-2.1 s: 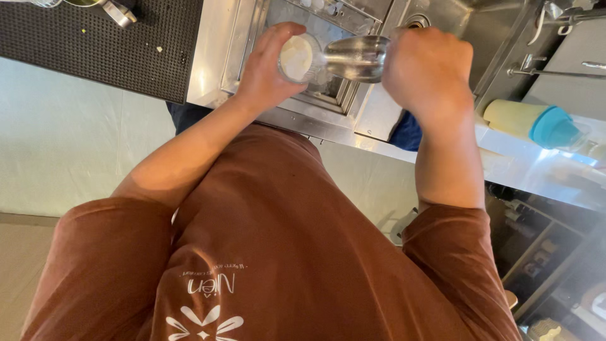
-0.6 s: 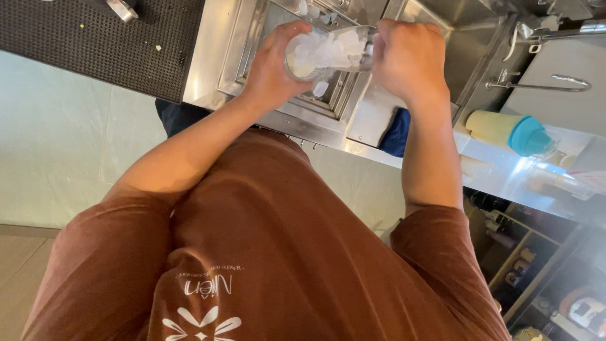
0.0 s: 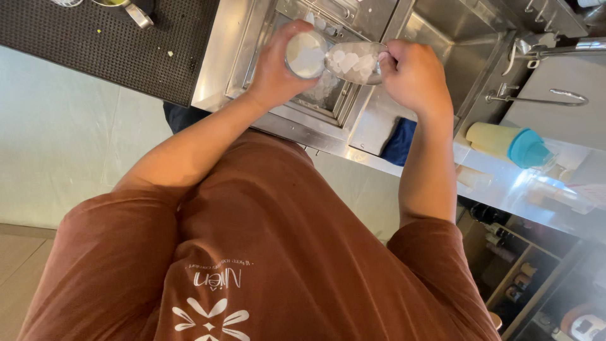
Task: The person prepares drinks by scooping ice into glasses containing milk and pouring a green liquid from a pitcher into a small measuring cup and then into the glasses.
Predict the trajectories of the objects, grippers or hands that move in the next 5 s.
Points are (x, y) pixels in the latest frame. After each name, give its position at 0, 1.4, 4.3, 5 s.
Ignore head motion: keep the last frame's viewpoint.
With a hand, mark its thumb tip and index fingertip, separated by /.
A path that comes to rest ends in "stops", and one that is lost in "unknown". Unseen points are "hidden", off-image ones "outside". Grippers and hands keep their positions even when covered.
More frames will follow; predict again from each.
metal ice scoop: (356, 63) (330, 65) (317, 104) (342, 72)
ribbed glass of milk: (306, 55) (275, 68) hidden hidden
left hand: (317, 73)/(307, 28) (287, 89)/(275, 36) unknown
right hand: (381, 55)/(387, 59) (359, 50)/(368, 57) (318, 92)/(319, 91) (364, 68)/(365, 65)

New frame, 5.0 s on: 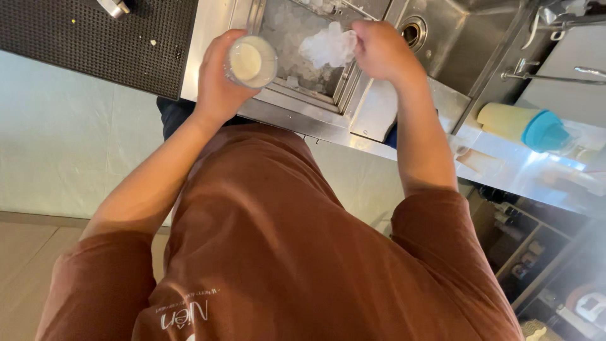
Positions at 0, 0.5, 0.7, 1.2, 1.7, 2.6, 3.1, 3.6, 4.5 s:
metal ice scoop: (329, 47) (337, 41) (337, 42) (358, 50) (307, 86) (280, 52) (325, 49) (341, 49) (290, 76)
ribbed glass of milk: (250, 62) (299, 45) (299, 44) (296, 47) (218, 88) (187, 85) (225, 68) (292, 54) (214, 52)
left hand: (261, 79)/(240, 32) (297, 66)/(292, 18) (298, 66)/(292, 18) (295, 71)/(288, 19) (249, 106)/(215, 61) (228, 99)/(181, 60) (250, 88)/(213, 44) (299, 77)/(283, 24) (242, 74)/(211, 31)
right hand: (355, 41)/(356, 38) (361, 40)/(364, 32) (369, 48)/(369, 37) (398, 49)/(402, 49) (312, 76)/(313, 75) (293, 54)/(290, 48) (341, 41)/(344, 41) (379, 49)/(382, 45) (296, 72)/(297, 75)

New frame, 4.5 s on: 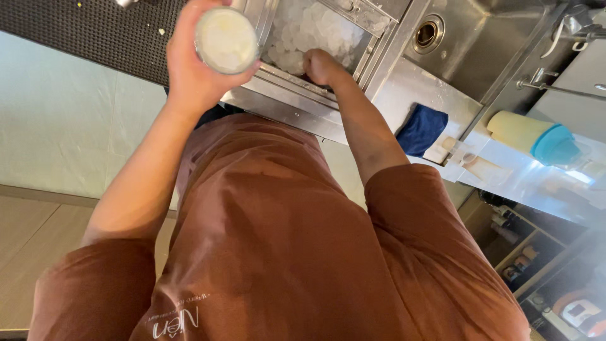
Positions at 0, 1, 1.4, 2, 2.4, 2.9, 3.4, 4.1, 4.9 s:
metal ice scoop: (299, 66) (287, 40) (322, 43) (330, 46) (276, 71) (183, 53) outside outside (252, 85)
ribbed glass of milk: (226, 41) (199, 65) (210, 62) (263, 74) (181, 108) (8, 88) outside outside outside
left hand: (255, 65)/(224, 17) (241, 80)/(195, 38) (249, 76)/(213, 27) (290, 80)/(265, 18) (244, 105)/(209, 46) (157, 90)/(89, 29) (108, 15)/outside outside unknown
right hand: (305, 63)/(306, 65) (301, 36)/(299, 34) (343, 39)/(340, 31) (363, 29)/(368, 33) (303, 44)/(313, 50) (216, 26)/(226, 30) outside outside (275, 76)/(273, 76)

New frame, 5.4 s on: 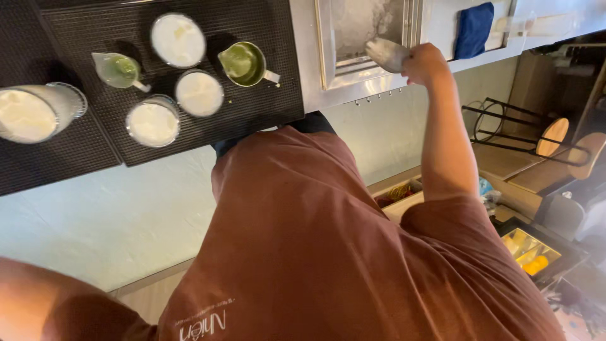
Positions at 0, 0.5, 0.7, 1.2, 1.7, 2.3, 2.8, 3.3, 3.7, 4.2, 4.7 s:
metal ice scoop: (386, 54) (354, 35) (352, 28) (346, 9) outside outside outside (350, 15) (355, 13) outside outside
ribbed glass of milk: hidden (201, 218) (267, 186) (335, 82) (366, 15) outside (358, 18) (304, 99) (315, 77) (351, 37) (376, 15)
right hand: (404, 60)/(405, 72) (364, 27)/(367, 24) (360, 2)/(360, 4) outside outside outside outside (366, 1)/outside outside outside outside

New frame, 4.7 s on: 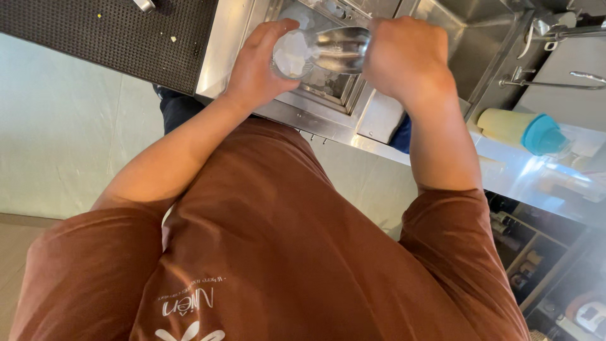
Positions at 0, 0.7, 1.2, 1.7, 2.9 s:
metal ice scoop: (339, 50) (322, 31) (302, 49) stops
ribbed glass of milk: (294, 54) (246, 48) (252, 48) (270, 69) (267, 70)
left hand: (295, 77)/(293, 27) (264, 68)/(237, 12) (268, 70)/(230, 7) (282, 90)/(264, 35) (280, 93)/(264, 36)
right hand: (378, 54)/(380, 44) (322, 39)/(324, 47) (319, 36)/(324, 37) (259, 77)/(275, 63) (263, 71)/(274, 67)

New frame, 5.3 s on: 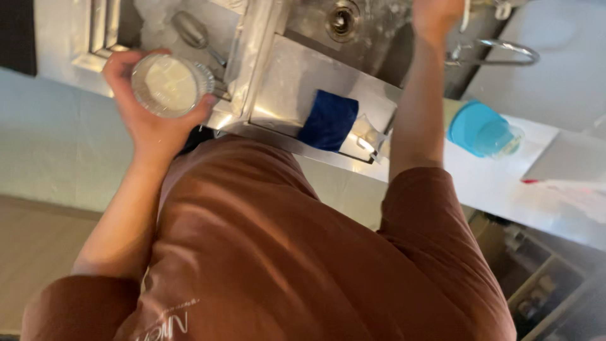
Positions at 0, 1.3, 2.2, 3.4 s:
metal ice scoop: (191, 30) (150, 58) (22, 62) outside
ribbed glass of milk: (169, 85) outside (13, 88) outside
left hand: (204, 93)/(136, 61) (19, 122)/outside (62, 102)/outside outside
right hand: outside (225, 59)/(233, 53) (182, 41)/(192, 46) (56, 62)/(77, 63)

